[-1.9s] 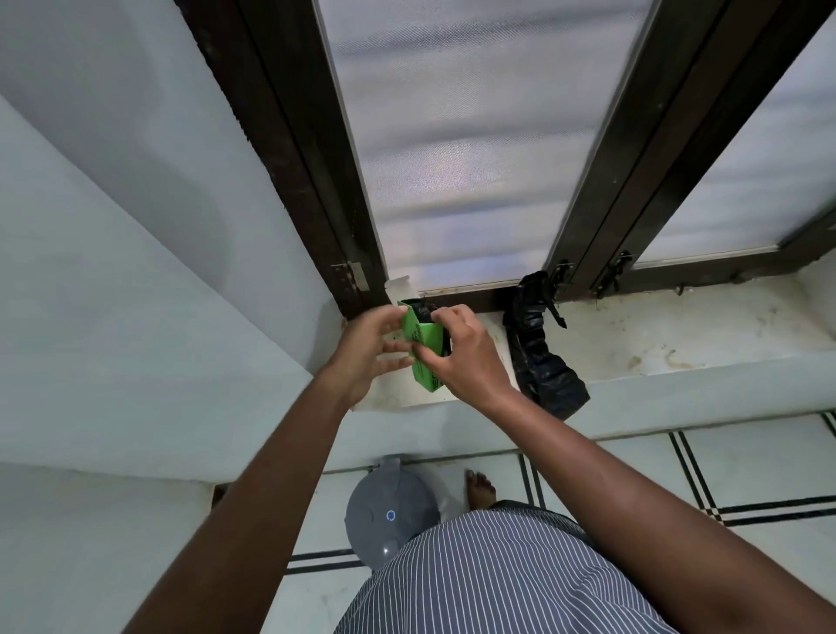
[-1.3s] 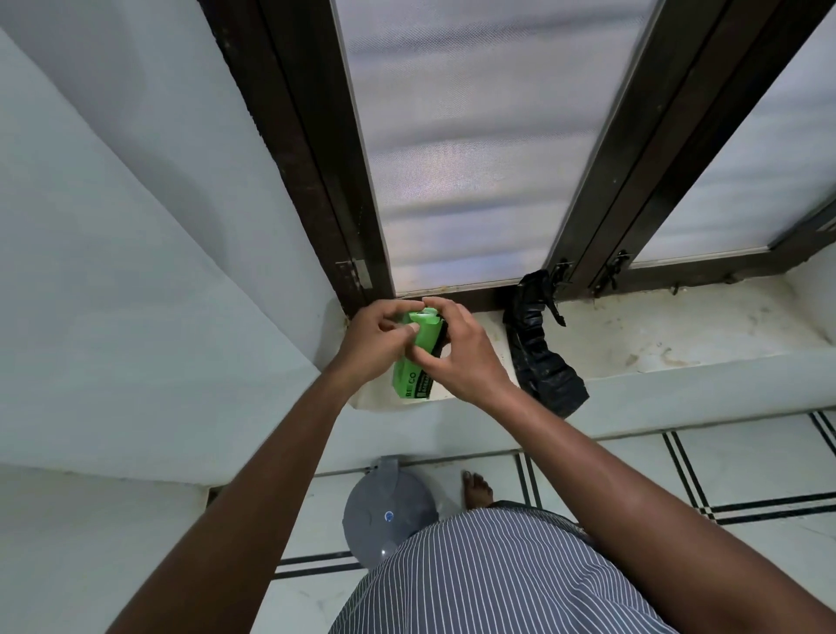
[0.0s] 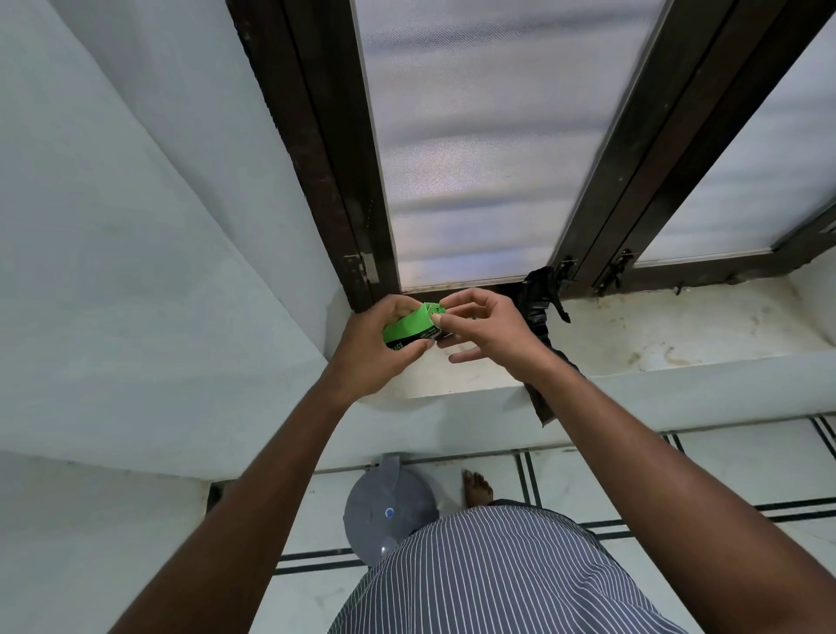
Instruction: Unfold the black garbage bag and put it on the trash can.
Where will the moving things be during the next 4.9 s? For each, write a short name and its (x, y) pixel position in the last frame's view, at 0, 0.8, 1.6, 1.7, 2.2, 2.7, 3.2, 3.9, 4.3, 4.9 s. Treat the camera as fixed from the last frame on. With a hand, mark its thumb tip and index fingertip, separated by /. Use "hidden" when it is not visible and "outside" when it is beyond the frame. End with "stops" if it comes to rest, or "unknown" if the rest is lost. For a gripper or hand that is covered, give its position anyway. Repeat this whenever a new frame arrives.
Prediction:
green and black garbage bag box: (413, 327) (410, 336) (403, 348) stops
black garbage bag: (537, 318) (537, 318) (587, 316) (598, 348) outside hidden hidden hidden hidden hidden
left hand: (430, 342)/(419, 307) (399, 316)/(368, 322) (543, 372)/(525, 367) (552, 377)/(521, 380) (456, 514)/(437, 526) outside outside outside outside outside
right hand: (436, 320)/(444, 312) (464, 359)/(469, 362) (553, 385)/(548, 381) (544, 375)/(544, 379) (433, 582)/(440, 511) outside outside outside outside outside

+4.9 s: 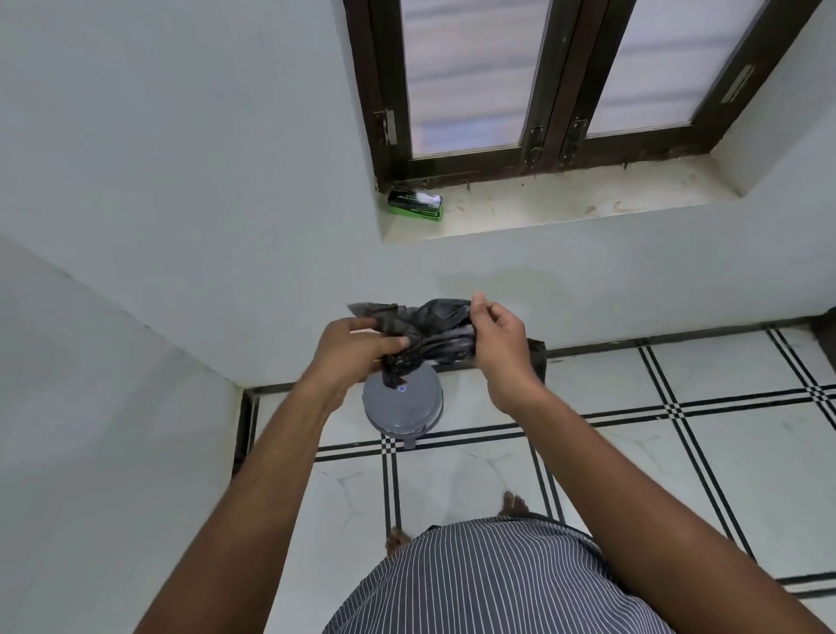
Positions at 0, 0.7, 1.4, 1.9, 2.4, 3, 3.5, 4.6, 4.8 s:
black garbage bag: (434, 333) (357, 368) (357, 331) (367, 380) (389, 377) (391, 379) (386, 374) (387, 378) (382, 384)
left hand: (411, 337)/(398, 331) (345, 299)/(359, 304) (264, 315)/(282, 314) (336, 383)/(320, 359) (332, 324)/(344, 330) (271, 374)/(270, 380) (318, 337)/(312, 338) (314, 382)/(309, 392) (300, 333)/(318, 333)
right hand: (470, 287)/(459, 325) (346, 326)/(386, 259) (460, 308)/(470, 312) (427, 279)/(430, 302) (422, 338)/(445, 353) (516, 371)/(517, 385) (462, 314)/(470, 320) (472, 368)/(465, 371) (476, 318)/(466, 322)

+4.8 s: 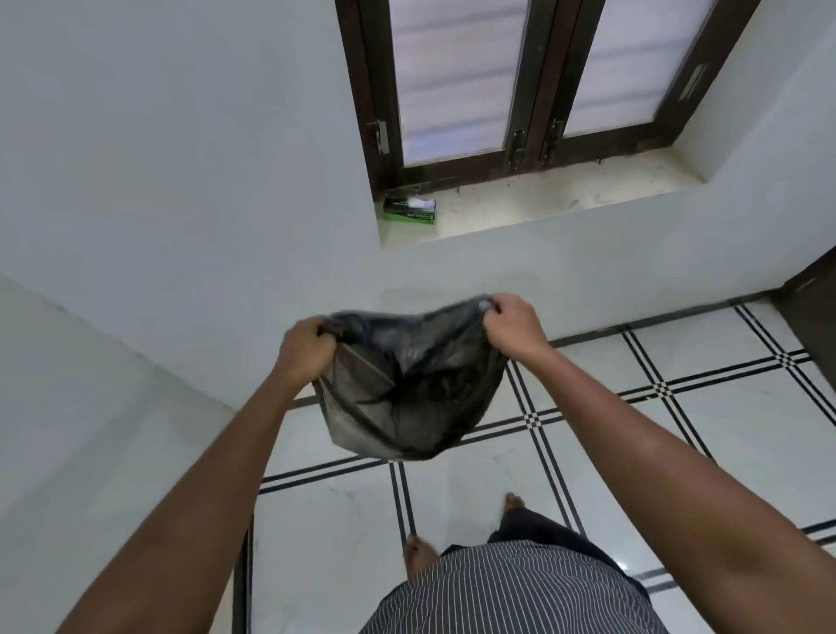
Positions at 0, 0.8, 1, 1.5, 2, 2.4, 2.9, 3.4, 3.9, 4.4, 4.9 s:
black garbage bag: (408, 380) (426, 338) (426, 342) (436, 388) (399, 378) (398, 394) (410, 386) (403, 383) (404, 396) (403, 395) (405, 403)
left hand: (324, 338)/(340, 337) (350, 334)/(358, 334) (357, 339)/(362, 342) (398, 400)/(405, 402) (368, 400)/(368, 392) (380, 401)/(381, 404) (373, 387)/(379, 392) (373, 374)/(373, 377) (366, 402)/(375, 409) (370, 420)/(373, 413) (386, 437)/(384, 433)
right hand: (492, 309)/(482, 314) (490, 296)/(475, 297) (487, 297)/(472, 301) (452, 349)/(452, 361) (426, 362)/(423, 361) (408, 384)/(410, 384) (424, 369)/(431, 370) (434, 358)/(436, 371) (444, 381)/(445, 398) (440, 409)/(441, 416) (439, 432)/(441, 428)

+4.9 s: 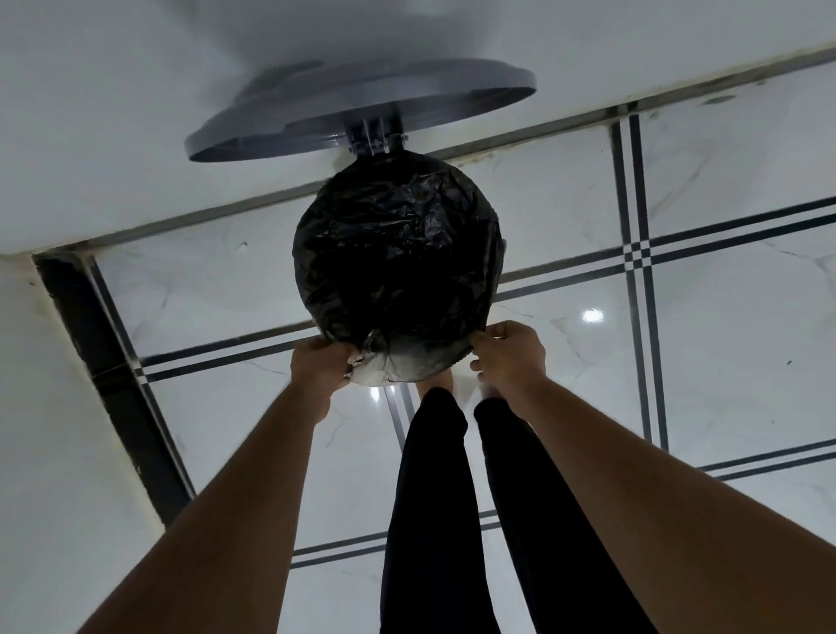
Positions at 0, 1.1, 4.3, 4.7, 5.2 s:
black garbage bag: (397, 267) (402, 252) (422, 242) (419, 249) (409, 255)
left hand: (357, 354)/(352, 347) (354, 304)/(347, 324) (423, 275)/(410, 269) (380, 264)/(359, 250) (303, 225)/(321, 226)
right hand: (478, 338)/(481, 320) (524, 270)/(524, 271) (467, 165)/(486, 159) (478, 196)/(491, 190) (499, 137)/(490, 195)

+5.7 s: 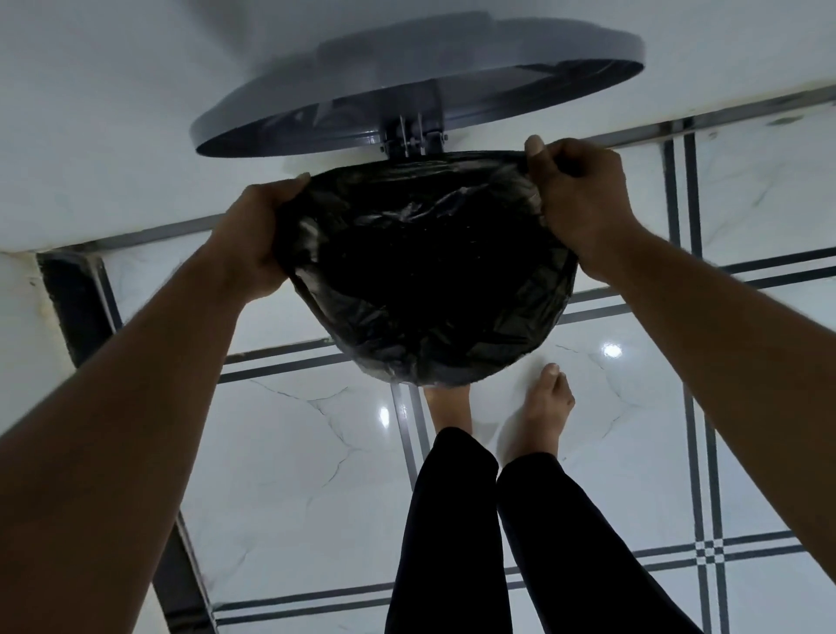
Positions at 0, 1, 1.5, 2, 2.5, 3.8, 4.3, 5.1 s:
black garbage bag: (427, 265) (428, 271) (424, 268) (430, 270) (429, 269) hidden (411, 243) (422, 258)
left hand: (310, 183)/(334, 198) (322, 250)/(303, 288) (312, 288)/(333, 283) (342, 366)/(355, 349) (376, 371)/(377, 371) unknown
right hand: (531, 137)/(523, 180) (544, 220)/(547, 251) (553, 276)/(537, 306) (547, 302)/(541, 332) (513, 344)/(517, 350) unknown

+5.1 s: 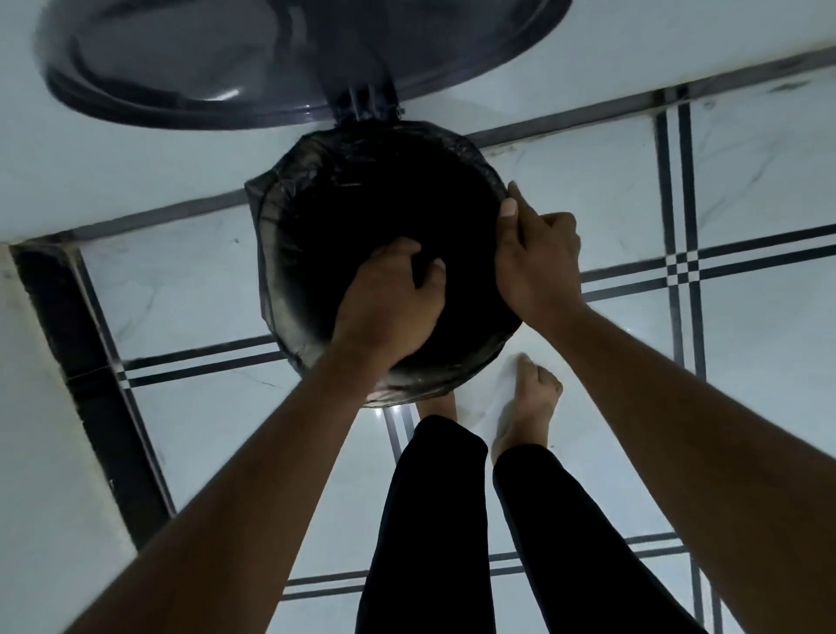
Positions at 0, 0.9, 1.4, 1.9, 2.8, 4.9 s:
black garbage bag: (385, 242) (389, 263) (398, 266) (396, 264) (386, 252) (400, 252)
left hand: (439, 261)/(422, 248) (258, 255)/(302, 267) (271, 301)/(330, 310) (236, 285)/(269, 299) (276, 212)/(297, 223) (406, 293)/(393, 285)
right hand: (511, 199)/(516, 179) (515, 227)/(550, 240) (530, 271)/(505, 287) (538, 253)/(511, 270) (442, 131)/(451, 145) (554, 234)/(535, 235)

